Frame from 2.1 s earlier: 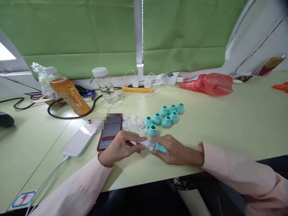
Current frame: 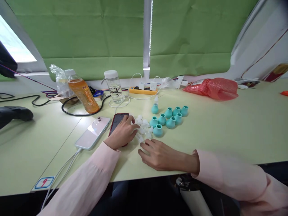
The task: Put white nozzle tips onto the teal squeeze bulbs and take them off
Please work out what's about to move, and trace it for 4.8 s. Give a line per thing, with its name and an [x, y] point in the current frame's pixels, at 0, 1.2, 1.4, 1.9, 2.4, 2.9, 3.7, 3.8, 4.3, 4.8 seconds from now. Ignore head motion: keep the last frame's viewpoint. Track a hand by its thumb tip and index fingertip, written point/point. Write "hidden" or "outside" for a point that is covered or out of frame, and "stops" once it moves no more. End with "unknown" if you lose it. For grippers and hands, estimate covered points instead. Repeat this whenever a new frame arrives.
clear plastic nozzle connector: hidden hidden [150, 144] [151, 142] [154, 138] [154, 138] [154, 139] [154, 139] [151, 139] [146, 129]
left hand: [137, 129]/[140, 128] [144, 131]/[143, 131] [143, 130]/[142, 131] [146, 129]/[148, 130] [150, 140]/[154, 137] [150, 140]/[156, 138] [154, 143]/[160, 138] [153, 144]/[159, 136] [155, 142]/[158, 135] [144, 126]/[151, 119]
right hand: [146, 156]/[142, 152] [158, 150]/[150, 149] [154, 149]/[149, 146] [154, 145]/[151, 140] [156, 142]/[155, 137] [155, 142]/[154, 136] [157, 141]/[155, 136] [157, 141]/[156, 136] [156, 146]/[155, 142] [157, 131]/[159, 121]

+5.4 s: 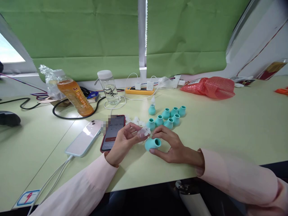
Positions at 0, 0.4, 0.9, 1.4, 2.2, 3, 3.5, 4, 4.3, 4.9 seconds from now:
teal squeeze bulb: [153, 144] [158, 140] [160, 141] [161, 141] [159, 141] [163, 137] stops
clear plastic nozzle connector: [144, 133] [144, 133] [144, 136] [146, 138] [147, 143] [155, 131] [154, 131] [154, 131] [156, 128] [155, 128]
left hand: [144, 135]/[142, 129] [145, 138]/[143, 133] [144, 136]/[144, 129] [148, 140]/[147, 133] [150, 148]/[151, 143] [134, 128]/[139, 125] [135, 138]/[134, 133] [136, 138]/[140, 133] [145, 140]/[151, 131] [149, 141]/[154, 132]
right hand: [152, 150]/[153, 141] [155, 146]/[154, 136] [152, 147]/[154, 136] [155, 143]/[155, 137] [152, 154]/[151, 142] [161, 131]/[154, 129] [162, 131]/[156, 131] [162, 131]/[156, 131] [164, 129]/[158, 129] [163, 129]/[157, 129]

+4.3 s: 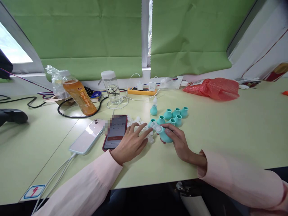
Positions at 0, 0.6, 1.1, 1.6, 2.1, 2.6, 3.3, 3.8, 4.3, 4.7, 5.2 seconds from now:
teal squeeze bulb: [166, 135] [165, 135] [162, 138] [163, 140] [165, 142] [165, 142] [163, 141] [162, 143] [179, 98] [167, 101] [169, 107]
clear plastic nozzle connector: [158, 128] [157, 128] [152, 134] [151, 136] [153, 138] [153, 138] [152, 138] [152, 140] [178, 87] [170, 93] [170, 96]
white nozzle tip: hidden hidden [144, 130] [144, 131] [145, 133] [145, 134] [145, 136] [146, 138] [177, 79] [171, 89] [171, 92]
left hand: [146, 140]/[153, 131] [150, 141]/[155, 132] [142, 132]/[139, 119] [142, 132]/[140, 127] [144, 135]/[144, 127] [145, 137]/[144, 130] [145, 135]/[145, 130] [147, 136]/[153, 143] [144, 137]/[149, 132] [149, 144]/[151, 133] [143, 142]/[149, 135]
right hand: [166, 129]/[159, 129] [165, 129]/[159, 129] [155, 139]/[153, 134] [155, 141]/[153, 134] [156, 144]/[153, 135] [156, 144]/[154, 136] [154, 145]/[152, 136] [154, 146]/[152, 137] [173, 96]/[175, 86] [166, 98]/[167, 94] [168, 96]/[172, 85]

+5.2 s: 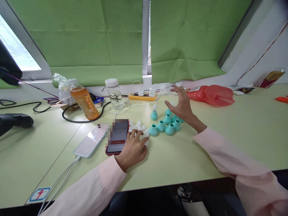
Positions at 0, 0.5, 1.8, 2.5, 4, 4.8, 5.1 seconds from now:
left hand: [144, 146]/[150, 139] [147, 144]/[149, 141] [144, 137]/[149, 134] [147, 143]/[148, 138] [147, 143]/[148, 138] [149, 143]/[149, 138] [150, 144]/[150, 138]
right hand: [167, 103]/[171, 92] [151, 140]/[150, 140] [152, 138]/[150, 138] [153, 139]/[149, 139] [153, 141]/[149, 140] stops

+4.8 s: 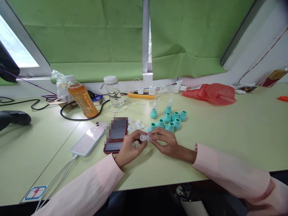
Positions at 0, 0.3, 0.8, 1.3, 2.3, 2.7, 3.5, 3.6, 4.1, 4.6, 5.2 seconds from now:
teal squeeze bulb: [152, 127] [152, 127] [152, 127] [152, 127] [152, 127] [152, 127] [150, 130] [149, 133] [143, 146] [143, 147] [144, 148]
clear plastic nozzle connector: [144, 137] [145, 138] [144, 138] [144, 139] [147, 141] [148, 140] [159, 128] [160, 129] [155, 144] [154, 146] [153, 147]
left hand: [148, 142]/[148, 136] [149, 142]/[148, 136] [149, 142]/[148, 135] [149, 142]/[148, 136] [148, 146]/[151, 140] [149, 146]/[152, 139] [154, 133]/[152, 128] [153, 137]/[152, 130] [154, 150]/[153, 142] [154, 151]/[155, 144] [152, 151]/[151, 149]
right hand: [152, 140]/[147, 138] [152, 141]/[149, 138] [151, 142]/[147, 138] [152, 143]/[146, 137] [149, 146]/[148, 144] [151, 145]/[149, 140] [159, 133]/[161, 126] [160, 134]/[161, 128] [161, 152]/[155, 143] [159, 151]/[156, 151] [156, 149]/[156, 149]

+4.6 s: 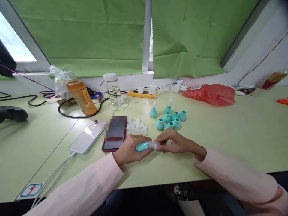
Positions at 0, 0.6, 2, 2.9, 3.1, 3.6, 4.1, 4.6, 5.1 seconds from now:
teal squeeze bulb: [142, 146] [143, 147] [153, 166] [143, 147] [142, 147] [143, 147] [143, 149] [142, 150] [142, 151]
clear plastic nozzle connector: [153, 145] [152, 146] [163, 164] [151, 142] [150, 141] [151, 143] [149, 144] stops
white nozzle tip: hidden hidden hidden hidden [156, 130] [156, 142] [155, 143] stops
left hand: [153, 150]/[154, 144] [151, 151]/[150, 148] [160, 169]/[160, 156] [154, 146]/[151, 149] [154, 145]/[153, 141] [154, 147]/[152, 143] [153, 148]/[151, 143] stops
right hand: [158, 151]/[155, 150] [155, 148]/[155, 148] [153, 132]/[149, 139] [155, 132]/[149, 128] [158, 134]/[156, 126] [161, 146]/[157, 143] [159, 147]/[155, 143] [157, 146]/[152, 140] [157, 148]/[153, 142]

